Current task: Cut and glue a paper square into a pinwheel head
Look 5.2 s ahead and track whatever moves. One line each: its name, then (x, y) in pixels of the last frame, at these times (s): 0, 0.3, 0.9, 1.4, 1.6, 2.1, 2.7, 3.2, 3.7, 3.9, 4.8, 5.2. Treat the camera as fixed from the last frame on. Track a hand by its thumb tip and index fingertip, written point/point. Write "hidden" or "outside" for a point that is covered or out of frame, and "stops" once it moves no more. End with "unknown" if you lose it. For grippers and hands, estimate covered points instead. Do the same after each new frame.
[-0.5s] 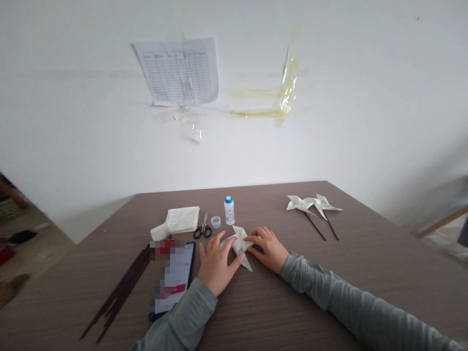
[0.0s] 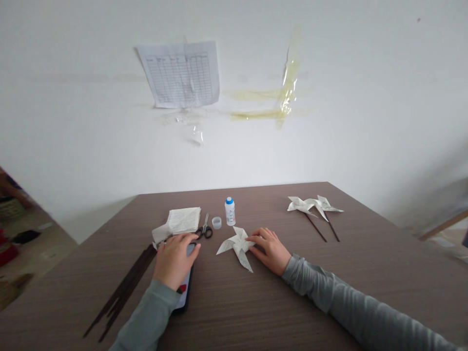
left hand: (194, 243)/(199, 240) (162, 240)/(169, 240) (167, 238)/(169, 243) (166, 236)/(169, 244) (166, 235)/(167, 243) (164, 236)/(167, 241) (169, 238)/(167, 243) (171, 233)/(174, 237) (222, 239)/(227, 243) (233, 242)/(238, 246) (236, 243)/(242, 245) (238, 244)/(244, 246)

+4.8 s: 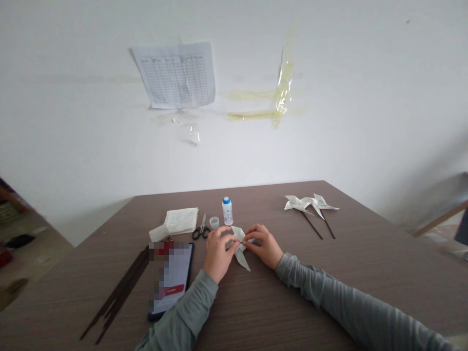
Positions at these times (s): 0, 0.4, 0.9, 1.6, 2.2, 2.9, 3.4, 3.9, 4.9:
right hand: (240, 242)/(240, 243) (240, 242)/(240, 243) (242, 242)/(242, 243) (243, 241)/(244, 240) (243, 243)/(243, 243) (242, 245)/(243, 245) (243, 244)/(244, 243) (244, 243)/(246, 230) (242, 245)/(244, 242)

